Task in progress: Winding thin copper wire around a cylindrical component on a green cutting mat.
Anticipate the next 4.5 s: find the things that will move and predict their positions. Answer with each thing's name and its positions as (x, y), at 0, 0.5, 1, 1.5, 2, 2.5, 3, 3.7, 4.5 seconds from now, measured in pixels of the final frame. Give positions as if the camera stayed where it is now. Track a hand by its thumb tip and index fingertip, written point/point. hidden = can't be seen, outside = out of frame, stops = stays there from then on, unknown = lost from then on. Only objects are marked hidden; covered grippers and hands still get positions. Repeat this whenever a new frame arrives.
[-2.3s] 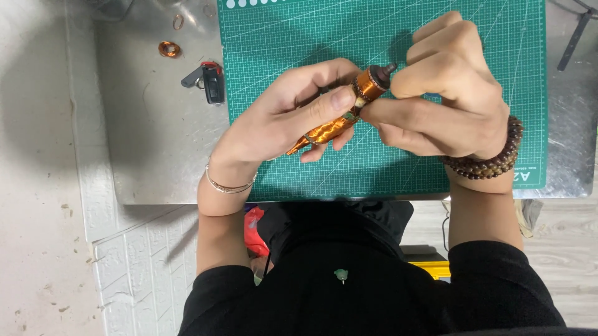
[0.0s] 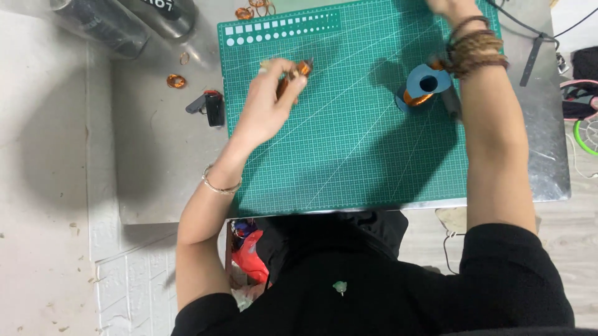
copper wire-wrapped cylindrical component: (290, 80) (301, 113) (298, 114) (294, 116) (288, 118) hidden hidden hidden hidden
black smartphone: hidden (381, 54) (325, 95) (320, 90) (311, 83) (321, 77) (324, 81) (327, 72) (328, 77)
left hand: (304, 80)/(301, 82) (316, 115)/(310, 105) (316, 117)/(308, 111) (322, 115)/(310, 100) (299, 65)/(290, 37) (297, 94)/(280, 42) (289, 99)/(282, 45) (305, 86)/(282, 36) (310, 108)/(287, 48)

